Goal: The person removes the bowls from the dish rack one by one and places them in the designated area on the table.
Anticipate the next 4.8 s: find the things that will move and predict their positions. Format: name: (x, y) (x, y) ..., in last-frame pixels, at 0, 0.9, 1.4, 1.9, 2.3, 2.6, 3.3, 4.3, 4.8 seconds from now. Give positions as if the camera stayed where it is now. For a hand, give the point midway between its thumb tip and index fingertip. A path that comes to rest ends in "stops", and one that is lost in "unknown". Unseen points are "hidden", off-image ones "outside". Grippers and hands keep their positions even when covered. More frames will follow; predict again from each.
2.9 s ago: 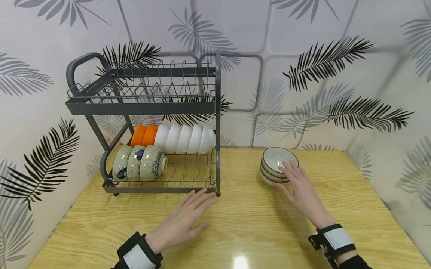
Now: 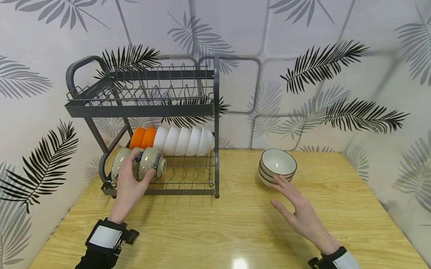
beige bowl with blue pattern: (152, 164) (153, 164) (154, 163) (156, 163) (157, 162) (161, 162) (170, 167) (195, 185) (212, 198)
left hand: (153, 158) (155, 158) (156, 161) (159, 159) (160, 159) (163, 163) (173, 175) (200, 195) (212, 209)
right hand: (268, 188) (267, 190) (267, 190) (270, 191) (269, 191) (271, 191) (269, 189) (256, 194) (246, 200)

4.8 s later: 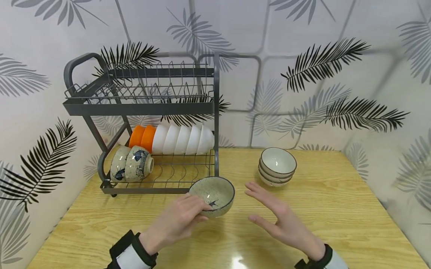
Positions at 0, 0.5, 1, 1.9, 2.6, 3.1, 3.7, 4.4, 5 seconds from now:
beige bowl with blue pattern: (212, 197) (225, 205) (230, 210) (248, 209) (271, 207) (294, 209) (315, 192) (312, 178) (313, 178)
left hand: (211, 208) (222, 216) (226, 221) (225, 211) (219, 206) (218, 207) (216, 205) (207, 201) (188, 180)
right hand: (246, 199) (238, 208) (238, 224) (251, 222) (271, 219) (291, 219) (306, 201) (305, 187) (303, 186)

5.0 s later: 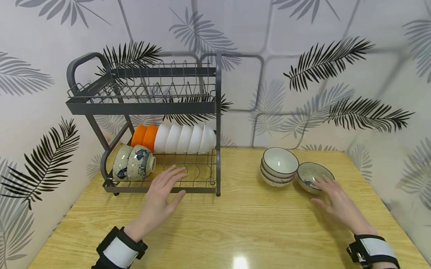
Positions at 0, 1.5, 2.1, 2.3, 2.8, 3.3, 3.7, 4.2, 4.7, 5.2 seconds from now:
beige bowl with blue pattern: (141, 164) (141, 164) (142, 162) (142, 162) (146, 161) (152, 161) (153, 160) (171, 165) (192, 178) (214, 198)
left hand: (190, 179) (150, 158) (145, 154) (145, 154) (150, 157) (155, 158) (155, 159) (172, 171) (193, 186) (211, 206)
right hand: (305, 186) (299, 198) (298, 198) (298, 198) (298, 198) (299, 199) (297, 198) (296, 196) (284, 197) (262, 204)

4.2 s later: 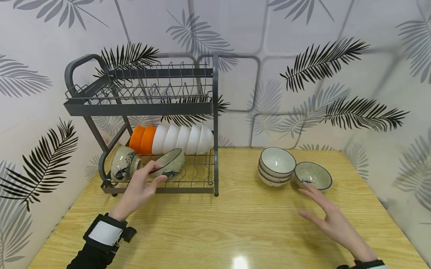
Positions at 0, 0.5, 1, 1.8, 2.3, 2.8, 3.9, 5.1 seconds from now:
beige bowl with blue pattern: (168, 165) (189, 178) (212, 198) (230, 213) (237, 215) (258, 205) (320, 156) (315, 172)
left hand: (170, 171) (191, 186) (209, 206) (225, 224) (229, 223) (218, 204) (211, 202) (207, 201)
right hand: (293, 195) (282, 197) (260, 204) (234, 224) (243, 230) (261, 220) (310, 173) (303, 179)

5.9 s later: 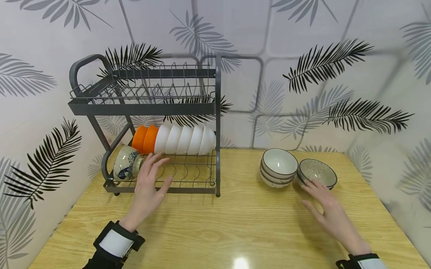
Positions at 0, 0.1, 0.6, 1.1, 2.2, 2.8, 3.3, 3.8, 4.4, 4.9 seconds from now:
beige bowl with blue pattern: (128, 164) (128, 164) (128, 164) (129, 161) (129, 162) (129, 162) (141, 162) (163, 171) (181, 182) (200, 197)
left hand: (175, 166) (170, 163) (149, 157) (140, 154) (132, 154) (131, 154) (142, 156) (165, 168) (183, 182) (202, 199)
right hand: (295, 189) (292, 190) (275, 197) (267, 201) (262, 204) (263, 204) (263, 204) (263, 204) (259, 204) (254, 204)

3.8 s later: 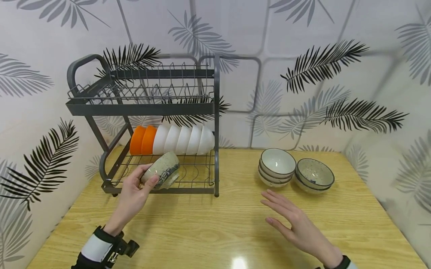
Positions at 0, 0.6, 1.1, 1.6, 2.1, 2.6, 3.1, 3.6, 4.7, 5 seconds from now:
beige bowl with blue pattern: (162, 171) (180, 182) (199, 197) (213, 208) (222, 213) (228, 217) (233, 217) (249, 207) (293, 178) (299, 175)
left hand: (164, 169) (182, 182) (201, 199) (214, 213) (221, 222) (225, 227) (229, 227) (228, 216) (220, 211) (219, 211)
right hand: (261, 204) (258, 204) (253, 203) (245, 210) (238, 220) (235, 232) (239, 231) (253, 221) (290, 192) (295, 188)

